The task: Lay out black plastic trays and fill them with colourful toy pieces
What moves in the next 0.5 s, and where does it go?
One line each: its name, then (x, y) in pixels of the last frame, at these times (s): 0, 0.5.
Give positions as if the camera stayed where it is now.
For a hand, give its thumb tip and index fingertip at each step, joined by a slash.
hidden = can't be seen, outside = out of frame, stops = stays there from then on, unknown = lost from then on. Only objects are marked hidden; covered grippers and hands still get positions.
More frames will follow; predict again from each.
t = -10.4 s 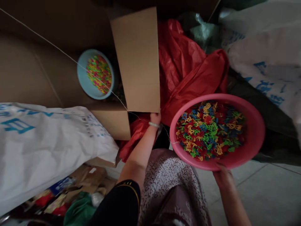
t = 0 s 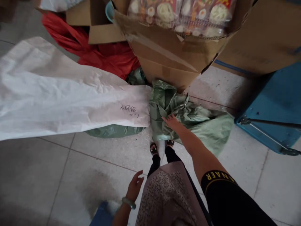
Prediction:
green woven sack: (207, 127) (225, 152)
left hand: (144, 177)/(143, 172) (195, 131)/(189, 124)
right hand: (169, 124)/(164, 121) (263, 191)/(261, 193)

